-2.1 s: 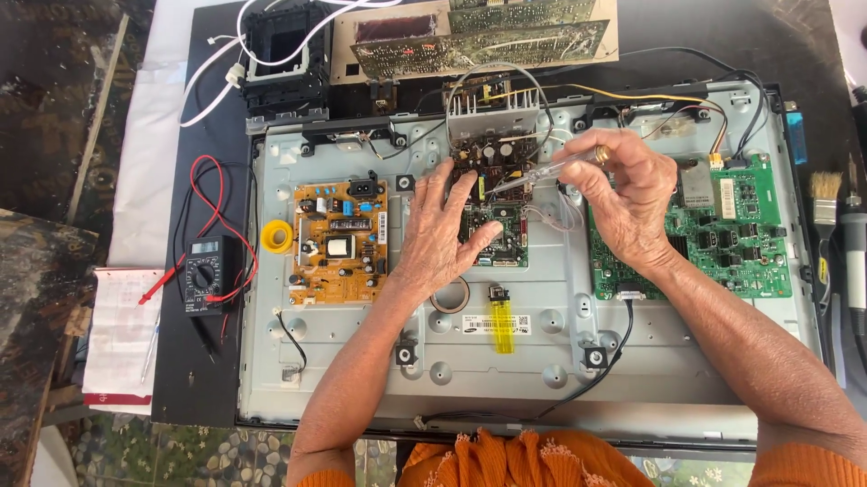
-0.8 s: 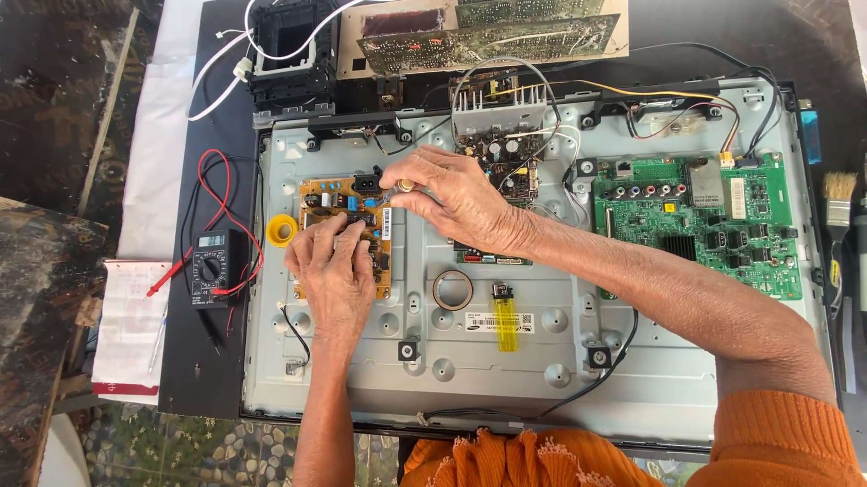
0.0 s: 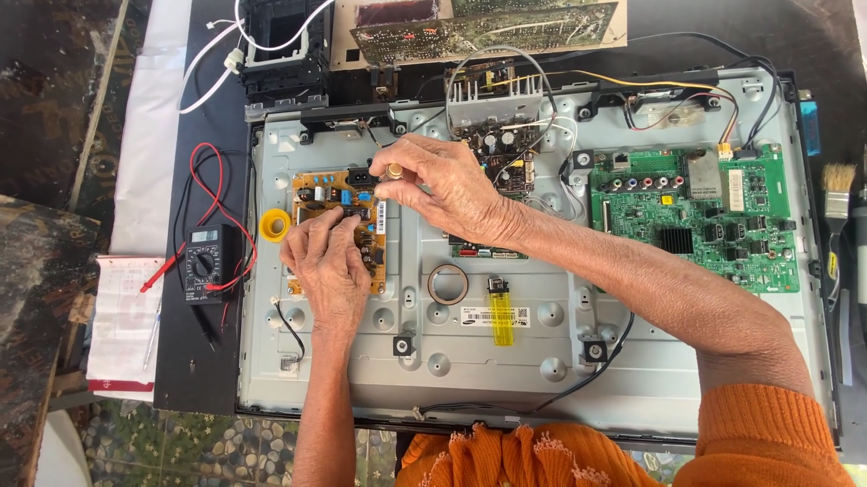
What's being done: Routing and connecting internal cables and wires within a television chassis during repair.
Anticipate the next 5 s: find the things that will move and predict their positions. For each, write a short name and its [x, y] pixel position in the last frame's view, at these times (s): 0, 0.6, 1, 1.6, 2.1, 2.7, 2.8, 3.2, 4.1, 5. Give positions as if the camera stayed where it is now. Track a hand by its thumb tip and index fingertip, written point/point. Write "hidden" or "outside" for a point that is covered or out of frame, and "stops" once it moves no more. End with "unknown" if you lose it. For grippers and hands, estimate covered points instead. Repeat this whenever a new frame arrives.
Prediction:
clear tester screwdriver: [389, 176] [401, 165] [393, 175] [381, 201] [386, 214] [555, 283] [567, 297] [540, 282] hidden hidden
short black wire with white plug: [295, 334] [295, 334] [295, 334] [295, 334] [295, 334] [295, 334] [286, 319] [301, 316] [292, 331] [289, 318]
left hand: [344, 234]/[358, 223] [341, 235]/[358, 223] [340, 235]/[356, 223] [336, 241]/[351, 226] [317, 261]/[313, 234] [295, 323]/[285, 334] [292, 319]/[291, 330] [306, 323]/[304, 331] [303, 324]/[301, 326] [302, 311]/[302, 318]
right hand: [379, 185]/[375, 172] [387, 175]/[385, 160] [378, 186]/[378, 173] [367, 214]/[365, 203] [385, 221]/[387, 201] [576, 307]/[577, 289] [586, 315]/[586, 302] [563, 289]/[566, 289] [425, 288]/[429, 279] [292, 286]/[295, 289]

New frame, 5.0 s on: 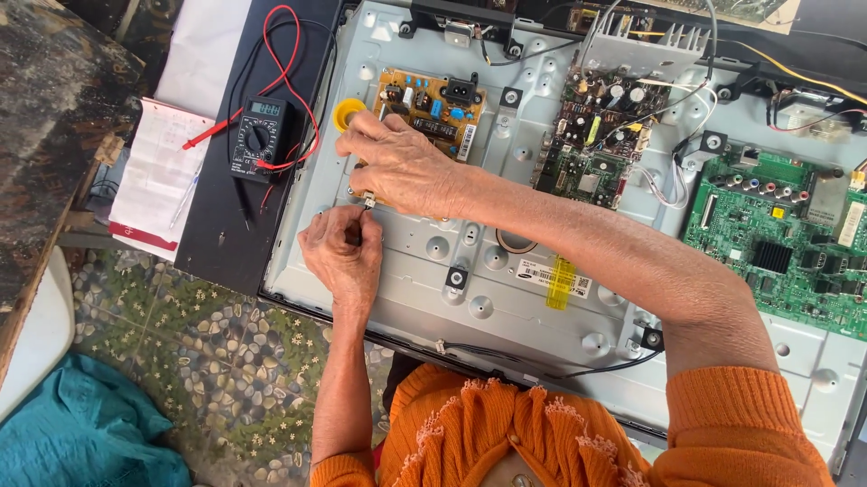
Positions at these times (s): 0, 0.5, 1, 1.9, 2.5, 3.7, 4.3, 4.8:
right hand: [366, 184]/[370, 187] [369, 195]/[368, 189] [369, 195]/[373, 189] [366, 195]/[369, 188] [364, 193]/[369, 188] [359, 196]/[368, 189] [358, 193]/[367, 188] [386, 170]/[379, 171]

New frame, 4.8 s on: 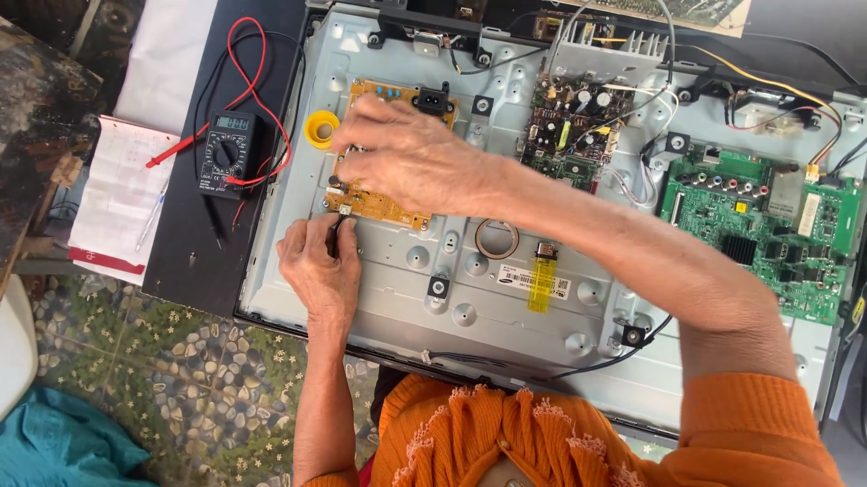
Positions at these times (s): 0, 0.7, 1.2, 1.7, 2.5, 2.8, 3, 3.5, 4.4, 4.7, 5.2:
clear tester screwdriver: hidden [585, 246] [585, 246] [585, 246] [585, 246] [585, 246] [585, 246] [585, 246] [561, 275] [560, 278] [575, 305]
yellow lighter: [542, 277] [542, 277] [542, 277] [542, 277] [542, 277] [542, 277] [542, 277] [541, 279] [539, 282] [540, 284] [555, 308]
long black cable with white connectors: [574, 371] [574, 371] [574, 371] [574, 371] [575, 375] [557, 385] [564, 384] [759, 362] [687, 340] [679, 340] [666, 338]
short black wire with white plug: [335, 233] [337, 232] [336, 250] stops
left hand: [347, 217]/[337, 220] [348, 230]/[342, 221] [506, 223]/[506, 207] [540, 204]/[553, 190] [470, 360]/[463, 345] [467, 396]/[466, 372] [486, 394]/[486, 362] [572, 290]/[615, 270] [587, 344]/[595, 347] [573, 349]/[587, 345] [582, 363]/[588, 315]
right hand: [361, 182]/[354, 183] [655, 280]/[640, 253] [727, 273]/[729, 267] [653, 216]/[663, 206] [573, 388]/[568, 385] [563, 381]/[553, 379] [579, 390]/[579, 383] [770, 380]/[788, 364] [701, 365]/[709, 362] [691, 365]/[700, 361] [683, 367]/[689, 364]

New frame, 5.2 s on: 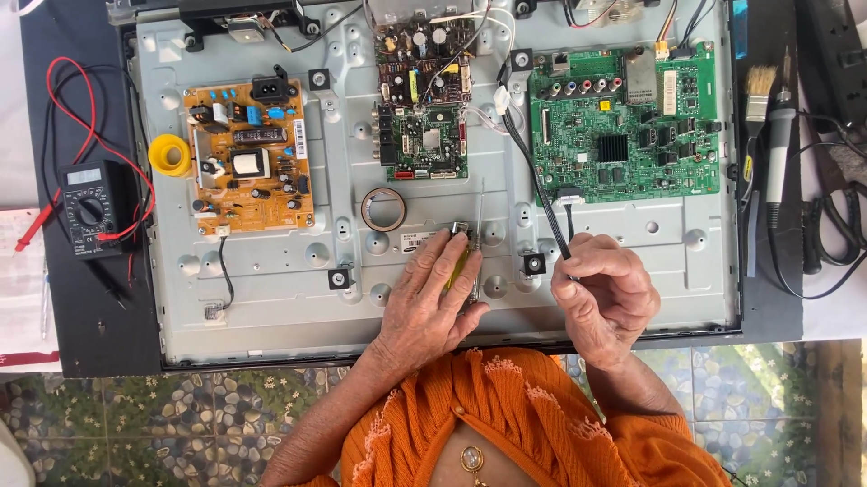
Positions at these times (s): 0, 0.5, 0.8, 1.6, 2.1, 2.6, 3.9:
black electrical tape roll: [383, 208] [383, 208] [387, 209] [60, 226] [113, 271] [140, 287] [151, 292]
long black cable with white connectors: [565, 252] [565, 252] [573, 253] [561, 244] [555, 239] [544, 240] [527, 249]
left hand: [491, 302]/[481, 255] [404, 235]/[389, 179] [389, 231]/[390, 183] [88, 238]/[48, 197] [136, 281]/[106, 239] [149, 306]/[137, 261] [154, 317]/[145, 274]
right hand: [562, 278]/[569, 272] [564, 278]/[572, 269] [569, 276]/[574, 268] [558, 278]/[568, 263] [551, 271]/[564, 256] [540, 271]/[551, 255] [526, 278]/[530, 266]

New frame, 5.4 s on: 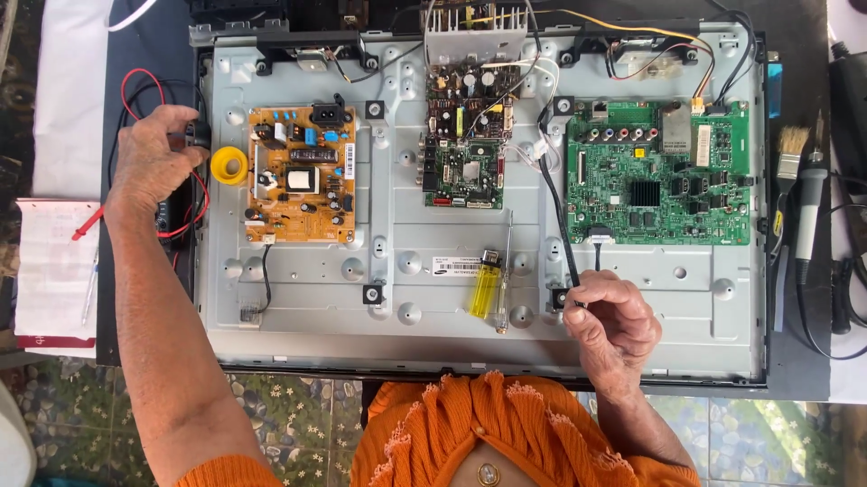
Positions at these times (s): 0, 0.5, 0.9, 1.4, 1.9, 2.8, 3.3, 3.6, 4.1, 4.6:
black electrical tape roll: [196, 134] [164, 98] [182, 101] [198, 111] [197, 117] stops
long black cable with white connectors: [574, 277] [566, 273] [568, 269] [573, 259] [571, 258] [549, 280] [542, 313] [593, 293] [627, 347] [614, 355]
left hand: [194, 153]/[194, 113] [177, 120]/[159, 78] [181, 118]/[178, 75] [196, 128]/[196, 92] [196, 134]/[196, 97] [356, 189]/[368, 170] [503, 255]/[522, 262] [576, 264]/[589, 250] [520, 354]/[525, 290] [476, 307]/[481, 315]
right hand: [572, 306]/[574, 297] [562, 304]/[566, 293] [567, 299]/[570, 286] [571, 290]/[576, 273] [568, 285]/[576, 270] [550, 308]/[548, 292] [544, 341]/[540, 325] [566, 299]/[606, 234] [653, 292]/[686, 249] [634, 300]/[661, 258]

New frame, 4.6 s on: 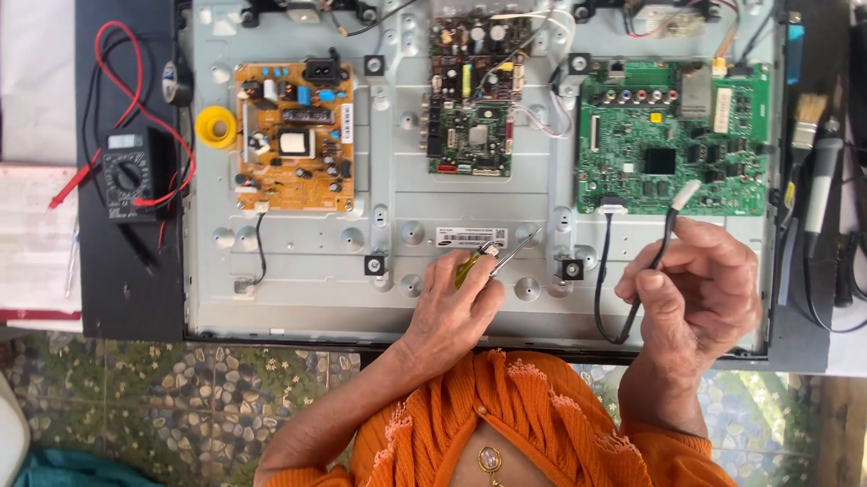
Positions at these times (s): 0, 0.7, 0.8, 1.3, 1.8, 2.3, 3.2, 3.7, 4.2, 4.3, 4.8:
clear tester screwdriver: [505, 260] [342, 241] [223, 229] [166, 222] [176, 208] [179, 224] hidden hidden hidden hidden hidden
yellow lighter: [473, 264] [268, 280] [231, 283] [177, 249] [180, 246] stops
long black cable with white connectors: [627, 329] [619, 331] [617, 332] [605, 327] [604, 322] [588, 307] [471, 67] [377, 134] [484, 232] [502, 245] [484, 255]
left hand: [479, 281]/[485, 289] [363, 262]/[367, 250] [252, 246]/[257, 237] [168, 237]/[162, 232] [165, 248]/[165, 229] [161, 252]/[154, 236] [369, 221]/[365, 202] [367, 221]/[357, 198] [465, 225]/[464, 214] [475, 220]/[478, 214] [459, 231]/[455, 247]
right hand: [651, 272]/[681, 228] [648, 270]/[677, 229] [645, 267]/[674, 226] [630, 259]/[654, 219] [626, 257]/[648, 216] [614, 246]/[635, 201] [498, 78]/[452, 35] [376, 122]/[361, 124] [435, 181]/[407, 179] [461, 180]/[432, 172] [609, 156]/[588, 149]

